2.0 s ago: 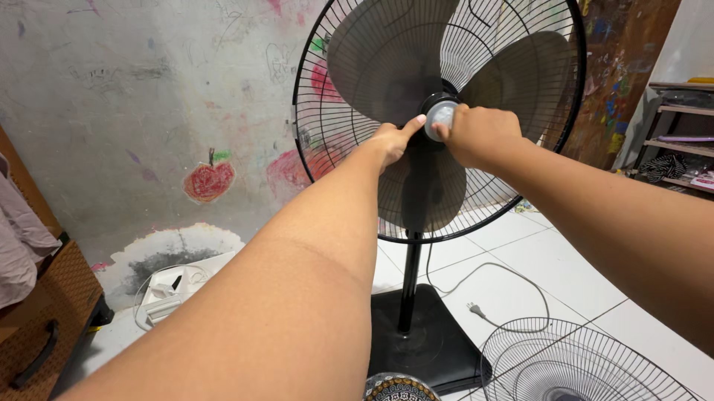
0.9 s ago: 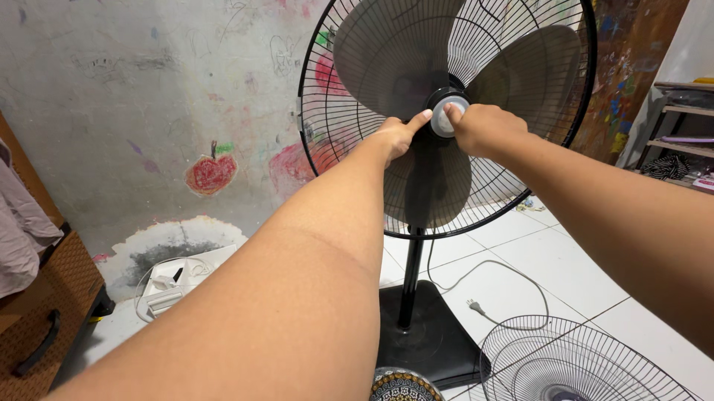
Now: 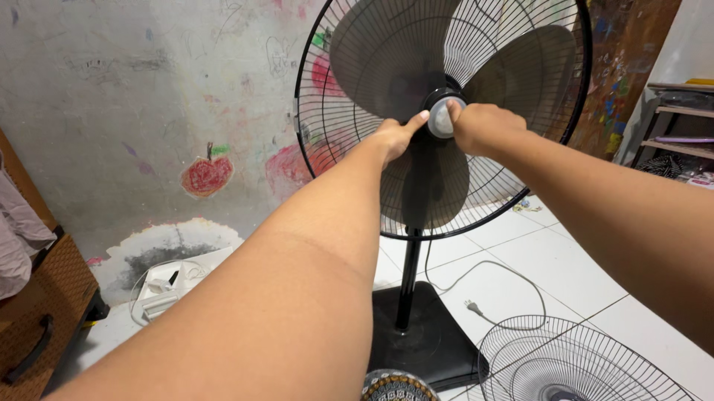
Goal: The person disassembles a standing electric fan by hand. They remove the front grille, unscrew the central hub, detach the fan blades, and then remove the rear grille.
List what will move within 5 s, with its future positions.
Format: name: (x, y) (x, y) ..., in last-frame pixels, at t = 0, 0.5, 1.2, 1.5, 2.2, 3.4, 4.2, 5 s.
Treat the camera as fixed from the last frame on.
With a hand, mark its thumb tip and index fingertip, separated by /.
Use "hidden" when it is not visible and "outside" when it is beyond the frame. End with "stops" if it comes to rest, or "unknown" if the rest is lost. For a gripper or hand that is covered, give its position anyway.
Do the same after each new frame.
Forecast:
right hand: (451, 104)/(470, 129) (445, 126)/(464, 108) (447, 108)/(473, 141) (439, 139)/(475, 109) (434, 125)/(470, 116) (444, 136)/(454, 109) (440, 106)/(465, 149) (441, 128)/(461, 111)

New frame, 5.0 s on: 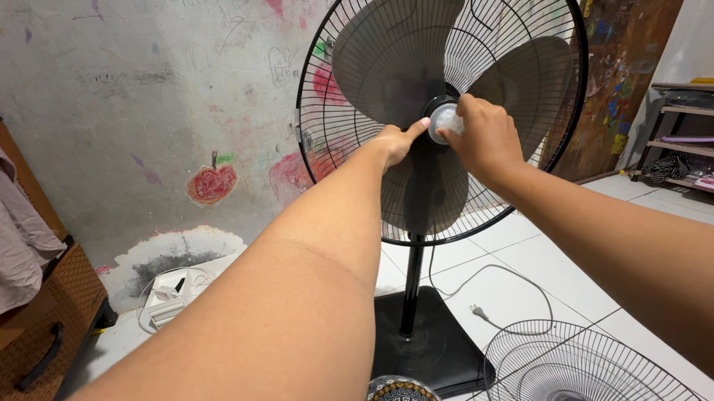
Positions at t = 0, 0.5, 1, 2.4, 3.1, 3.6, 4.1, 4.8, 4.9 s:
right hand: (441, 133)/(461, 116) (436, 123)/(451, 111) (440, 130)/(457, 112) (452, 144)/(440, 126) (442, 114)/(464, 131) (449, 142)/(439, 119) (437, 122)/(462, 120) (440, 122)/(465, 127) (439, 120)/(465, 131)

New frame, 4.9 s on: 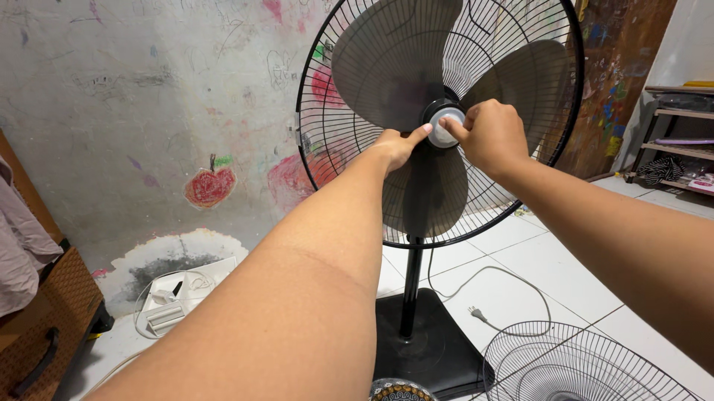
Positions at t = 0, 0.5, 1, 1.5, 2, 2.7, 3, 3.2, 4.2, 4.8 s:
right hand: (439, 122)/(465, 133) (456, 146)/(457, 123) (439, 127)/(467, 141) (449, 144)/(456, 119) (439, 131)/(471, 131) (442, 137)/(473, 131) (446, 148)/(450, 122) (449, 141)/(454, 118) (446, 139)/(466, 107) (442, 136)/(455, 115)

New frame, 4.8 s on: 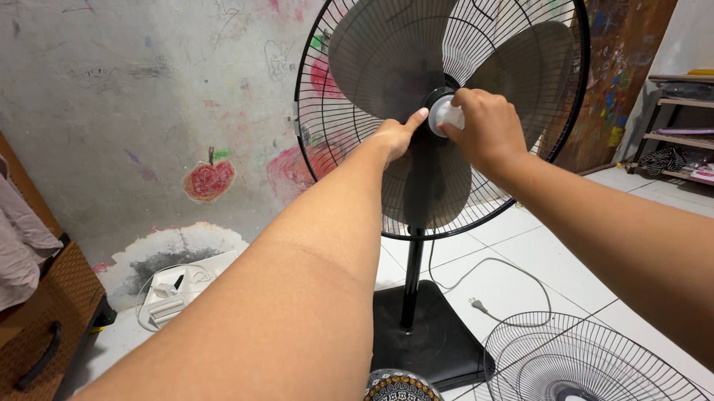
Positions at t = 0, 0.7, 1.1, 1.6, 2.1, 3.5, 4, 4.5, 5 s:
right hand: (442, 126)/(455, 103) (444, 129)/(468, 114) (439, 126)/(453, 102) (440, 120)/(467, 100) (447, 129)/(452, 104) (443, 127)/(465, 110) (447, 141)/(449, 109) (442, 124)/(450, 104) (441, 122)/(466, 106)

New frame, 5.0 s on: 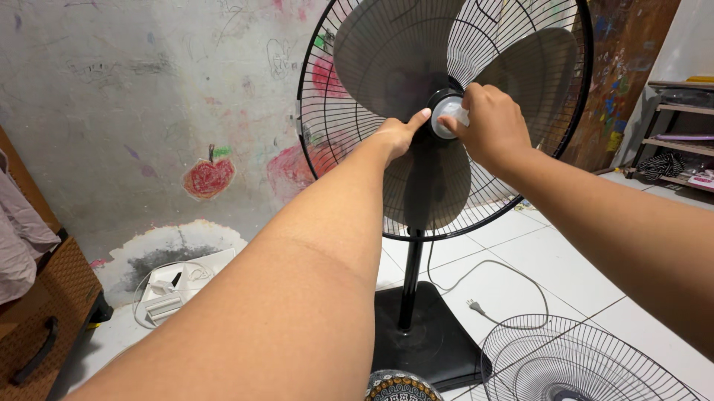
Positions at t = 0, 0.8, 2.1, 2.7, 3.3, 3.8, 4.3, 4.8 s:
right hand: (444, 124)/(468, 108) (445, 126)/(468, 108) (450, 130)/(462, 105) (457, 137)/(447, 111) (441, 124)/(460, 103) (445, 121)/(472, 92) (445, 127)/(464, 108) (446, 139)/(461, 109)

